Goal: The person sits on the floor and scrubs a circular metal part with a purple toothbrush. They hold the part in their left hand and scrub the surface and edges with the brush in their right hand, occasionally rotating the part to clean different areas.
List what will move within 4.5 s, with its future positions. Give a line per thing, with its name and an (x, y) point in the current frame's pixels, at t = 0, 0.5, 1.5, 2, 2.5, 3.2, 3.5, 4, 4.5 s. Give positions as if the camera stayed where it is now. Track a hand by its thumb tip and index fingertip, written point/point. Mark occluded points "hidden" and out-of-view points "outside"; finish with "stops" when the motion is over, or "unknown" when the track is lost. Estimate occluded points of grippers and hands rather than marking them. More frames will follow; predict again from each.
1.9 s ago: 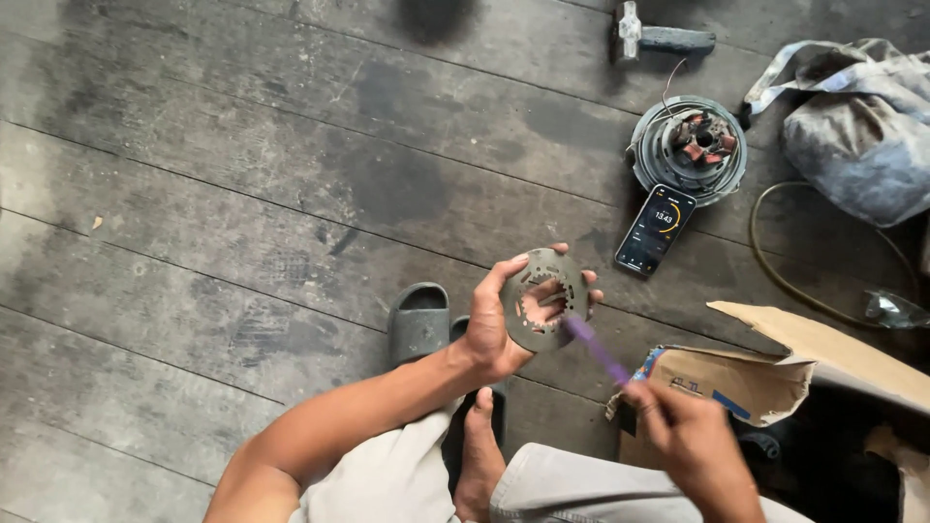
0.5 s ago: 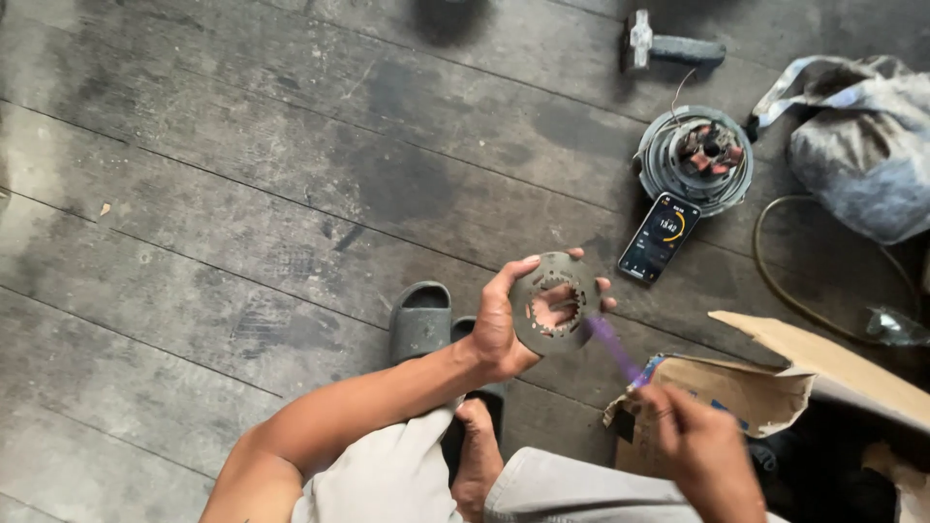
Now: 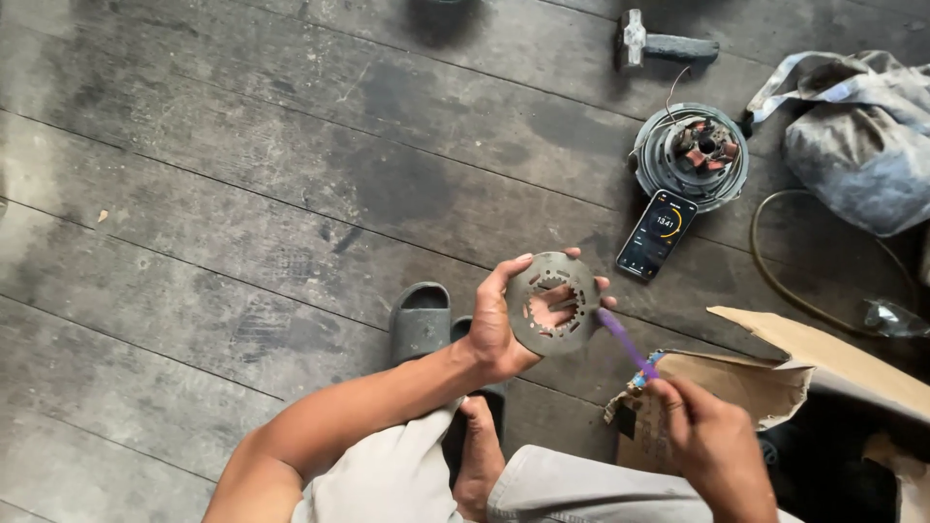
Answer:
round slotted metal plate: (552, 304) (556, 304) (553, 303) (552, 299) (554, 299) (553, 302) (556, 296) (562, 311) (523, 304)
purple toothbrush: (636, 356) (588, 384) (612, 372) (587, 380) (629, 350) (587, 382) (592, 368) (618, 328) (600, 318)
left hand: (525, 262)/(573, 249) (530, 261)/(578, 250) (527, 262)/(574, 247) (526, 258)/(573, 245) (526, 256)/(574, 243) (526, 262)/(573, 249) (529, 259)/(578, 242) (539, 265)/(591, 252) (492, 257)/(537, 243)
right hand: (664, 396)/(658, 387) (611, 420)/(610, 433) (636, 404)/(627, 401) (610, 409)/(604, 407) (650, 385)/(641, 387) (609, 411)/(603, 424) (613, 398)/(607, 411) (634, 357)/(629, 374) (615, 344)/(633, 364)

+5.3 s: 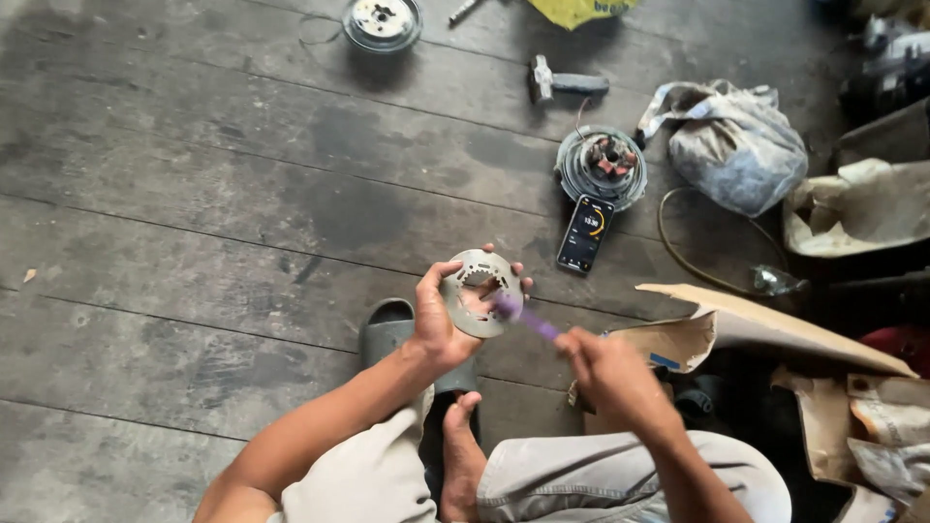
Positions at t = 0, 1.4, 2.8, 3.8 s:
round slotted metal plate: (481, 293) (498, 285) (429, 395) (478, 361)
purple toothbrush: (541, 327) (562, 326) (583, 393) (622, 356)
left hand: (457, 265)/(486, 244) (477, 252)/(504, 237) (330, 357)/(410, 299) (408, 318)/(471, 270)
right hand: (566, 349)/(568, 360) (584, 342)/(598, 368) (616, 417)/(616, 426) (653, 380)/(649, 363)

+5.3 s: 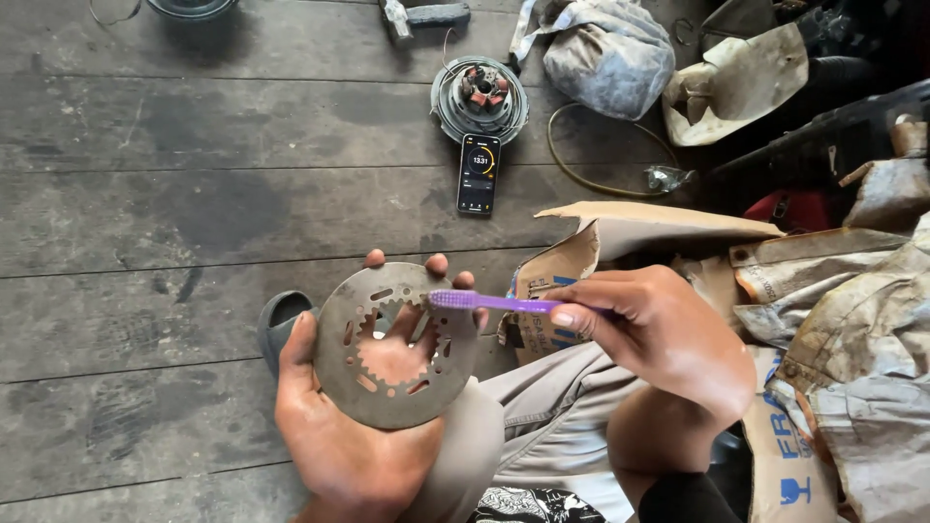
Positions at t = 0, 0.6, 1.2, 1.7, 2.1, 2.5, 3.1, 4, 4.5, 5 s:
round slotted metal plate: (395, 344) (399, 346) (396, 347) (399, 349) (414, 343) (403, 347) (398, 349) (426, 359) (427, 356) (419, 359)
purple toothbrush: (532, 307) (531, 305) (534, 309) (548, 307) (455, 426) outside (390, 514) (562, 349) (553, 406) (561, 348)
left hand: (313, 318)/(376, 255) (315, 318)/(378, 254) (315, 317)/(375, 256) (315, 319)/(377, 257) (326, 313)/(389, 250) (311, 321)/(372, 256) (306, 324)/(380, 267) (337, 334)/(401, 273) (338, 332)/(397, 269) (332, 336)/(392, 271)
right hand: (559, 317)/(562, 310) (559, 318)/(558, 307) (562, 322)/(548, 298) (577, 318)/(564, 297) (542, 433)/(516, 356) (595, 451)/(419, 497) (463, 461)/(331, 441) (620, 359)/(583, 328) (622, 398)/(575, 363) (624, 353)/(582, 328)

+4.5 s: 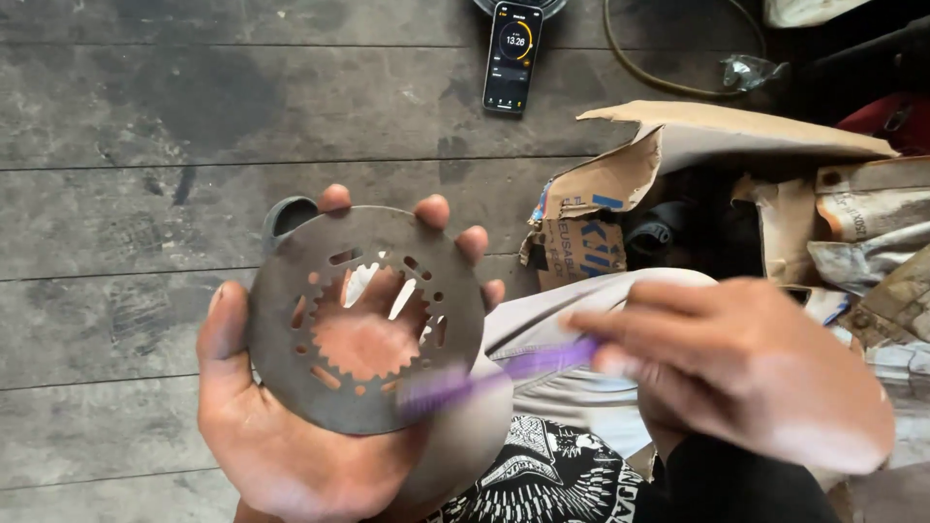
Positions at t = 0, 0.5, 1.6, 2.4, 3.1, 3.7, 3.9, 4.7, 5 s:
round slotted metal plate: (368, 320) (361, 318) (368, 319) (367, 320) (359, 315) (347, 317) (349, 317) (356, 331) (357, 331)
purple toothbrush: (538, 365) (562, 293) (548, 335) (550, 337) (562, 308) (539, 292) (529, 311) stops
left hand: (234, 291)/(332, 192) (236, 288)/(327, 193) (247, 286)/(343, 195) (246, 284)/(342, 198) (234, 273)/(328, 184) (221, 274)/(325, 185) (227, 275)/(329, 181) (230, 290)/(331, 196) (232, 294)/(332, 193)
right hand: (624, 369)/(574, 319) (641, 311)/(594, 272) (617, 347)/(574, 301) (627, 342)/(571, 302) (624, 322)/(575, 282) (608, 315)/(579, 267) (605, 328)/(574, 284) (614, 324)/(588, 280) (607, 336)/(585, 285)

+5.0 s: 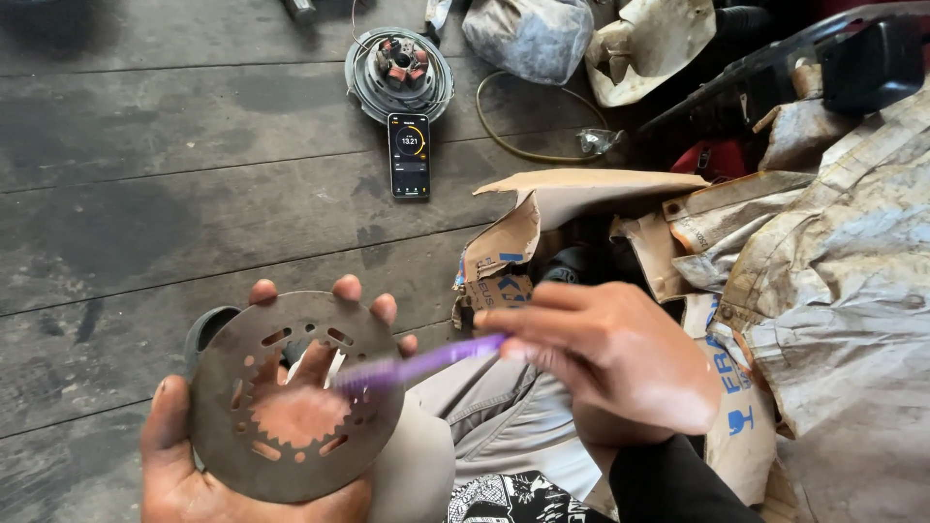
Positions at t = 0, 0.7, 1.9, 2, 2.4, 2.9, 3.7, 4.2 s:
round slotted metal plate: (296, 397) (296, 390) (287, 416) (276, 424) (350, 379) (401, 325) (306, 329) (310, 329)
purple toothbrush: (448, 354) (444, 376) (454, 322) (455, 324) (489, 308) (483, 300) (477, 267) (470, 284)
left hand: (179, 383)/(262, 287) (176, 376)/(264, 276) (147, 388)/(254, 296) (137, 378)/(257, 290) (248, 301)/(372, 237) (359, 250)/(431, 202) (206, 252)/(329, 210) (200, 262)/(321, 201)
right hand: (510, 359)/(483, 324) (510, 370)/(478, 341) (508, 334)/(478, 306) (511, 334)/(480, 305) (547, 322)/(515, 293) (537, 316)/(509, 292) (524, 280)/(503, 253) (520, 296)/(495, 271)

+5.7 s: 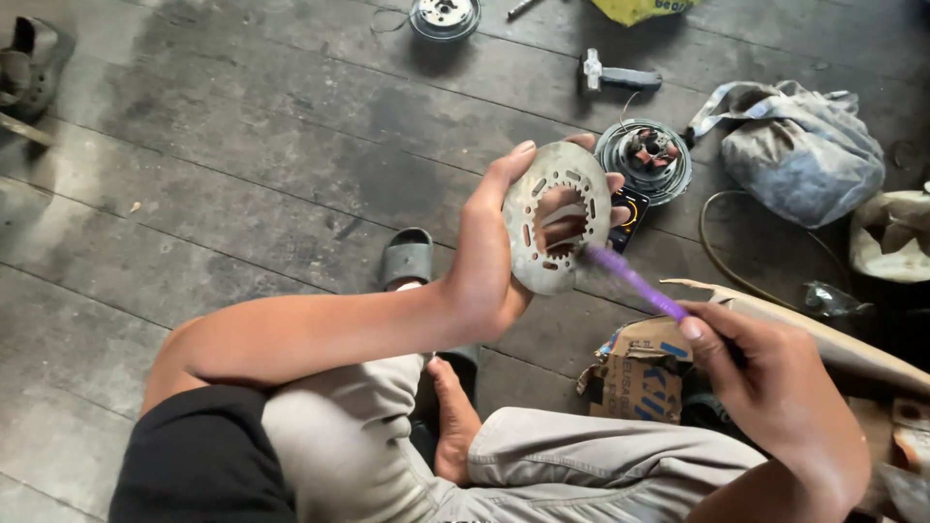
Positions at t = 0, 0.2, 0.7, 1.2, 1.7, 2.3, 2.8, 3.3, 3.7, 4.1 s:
round slotted metal plate: (558, 218) (566, 222) (555, 232) (540, 242) (558, 251) (560, 255) (567, 255) (574, 264) (571, 258) (557, 251)
purple toothbrush: (658, 298) (639, 307) (639, 284) (620, 293) (632, 304) (641, 315) (645, 331) (725, 297) (686, 283) (671, 301)
left hand: (524, 152)/(590, 140) (531, 151)/(598, 143) (529, 168)/(592, 179) (519, 184)/(577, 191) (536, 188)/(593, 196) (537, 195)/(597, 200) (541, 199)/(604, 208) (549, 207)/(614, 222) (546, 198)/(614, 216) (530, 188)/(598, 204)
right hand: (692, 334)/(677, 316) (675, 343)/(656, 328) (672, 312)/(658, 292) (657, 320)/(648, 309) (666, 335)/(653, 317) (673, 344)/(661, 332) (681, 353)/(675, 356) (759, 319)/(750, 310) (717, 308)/(713, 297) (705, 329)/(686, 308)

